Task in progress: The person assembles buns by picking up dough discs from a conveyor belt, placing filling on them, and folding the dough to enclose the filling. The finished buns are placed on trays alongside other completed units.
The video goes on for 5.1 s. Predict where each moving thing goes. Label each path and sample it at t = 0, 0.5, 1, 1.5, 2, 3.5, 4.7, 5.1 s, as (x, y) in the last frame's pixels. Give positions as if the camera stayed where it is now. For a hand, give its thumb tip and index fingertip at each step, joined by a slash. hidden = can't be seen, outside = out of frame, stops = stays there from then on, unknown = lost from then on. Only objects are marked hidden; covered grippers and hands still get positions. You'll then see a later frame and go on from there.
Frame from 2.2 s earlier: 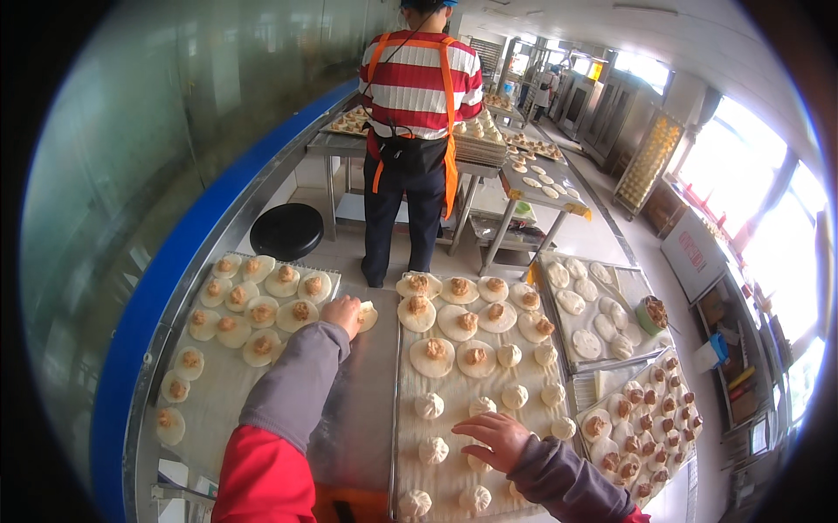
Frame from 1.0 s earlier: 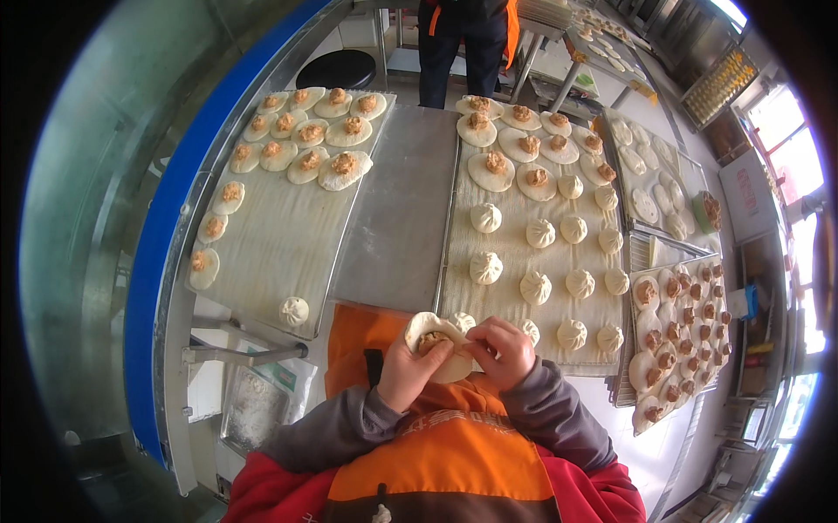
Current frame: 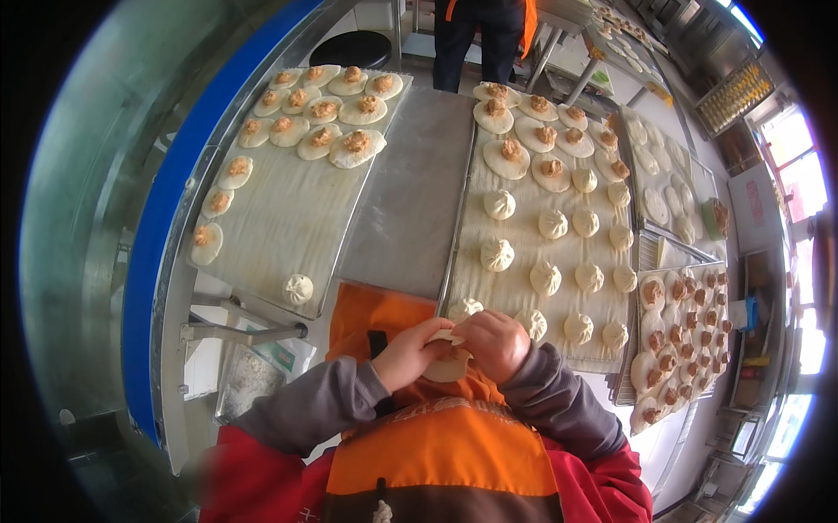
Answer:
dough disc with filling, folded into a bun: (446, 357) (445, 348) (440, 338) (443, 346) (433, 344) (419, 331) (411, 339) (416, 339)
left hand: (449, 345)/(458, 331) (445, 337)/(455, 316) (443, 338)/(452, 310) (444, 346)/(459, 321) (439, 346)/(449, 323) (409, 310)/(434, 307) (399, 302)/(431, 324) (401, 303)/(437, 333)
right hand: (466, 343)/(457, 330) (464, 338)/(461, 320) (461, 335)/(459, 322) (453, 350)/(452, 326) (450, 346)/(442, 331) (447, 323)/(441, 314) (437, 341)/(429, 332) (437, 346)/(428, 332)

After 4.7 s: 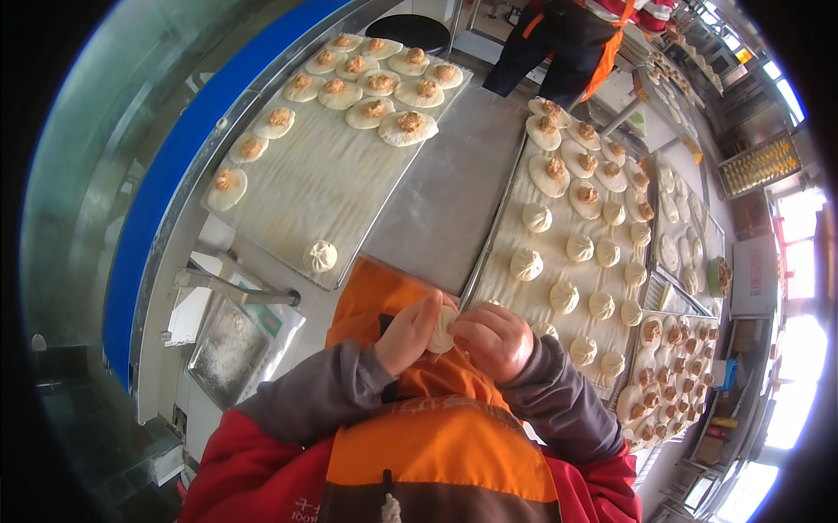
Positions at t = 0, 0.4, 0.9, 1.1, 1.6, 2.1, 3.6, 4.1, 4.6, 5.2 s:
dough disc with filling, folded into a bun: (443, 329) (448, 331) (409, 302) (379, 305) (332, 229) (344, 211) stops
dough disc with filling, folded into a bun: (549, 174) (549, 174) (549, 174) (549, 174) (549, 174) (549, 174) (474, 319) (464, 340) (465, 339) (457, 346)
left hand: (436, 291)/(456, 319) (439, 292)/(462, 328) (413, 284)/(431, 291) (372, 283)/(406, 281) (385, 309)/(409, 324) (532, 163)/(522, 157) (481, 314)/(481, 296) (467, 337)/(469, 323) (467, 339)/(474, 311) (457, 338)/(469, 324)
right hand: (460, 336)/(458, 326) (460, 341)/(457, 326) (432, 314)/(422, 296) (401, 320)/(367, 286) (347, 235)/(331, 199) (580, 191)/(577, 181) (492, 318)/(491, 307) (488, 339)/(489, 330) (480, 338)/(482, 324) (473, 338)/(475, 325)

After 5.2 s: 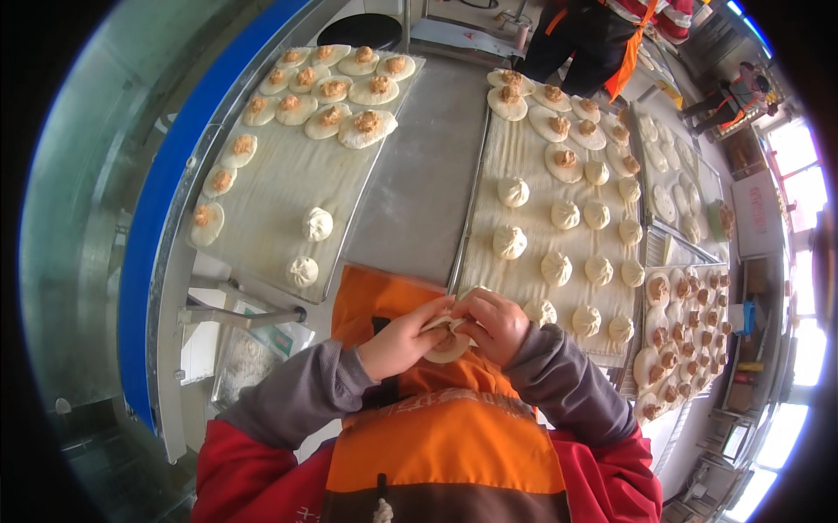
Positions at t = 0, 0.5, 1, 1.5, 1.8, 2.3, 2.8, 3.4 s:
dough disc with filling, folded into a bun: (446, 339) (446, 343) (441, 330) (443, 318) (438, 317) (435, 315) (436, 317) (433, 327)
left hand: (446, 331)/(458, 314) (445, 334)/(460, 312) (441, 330)/(448, 300) (433, 315)/(441, 285) (425, 310)/(439, 281) (422, 278)/(453, 291) (416, 281)/(453, 293) (412, 284)/(450, 302)
right hand: (464, 328)/(463, 315) (459, 333)/(454, 317) (453, 325)/(450, 313) (452, 313)/(452, 299) (450, 310)/(449, 296) (459, 314)/(447, 300) (460, 312)/(455, 303) (452, 319)/(449, 311)

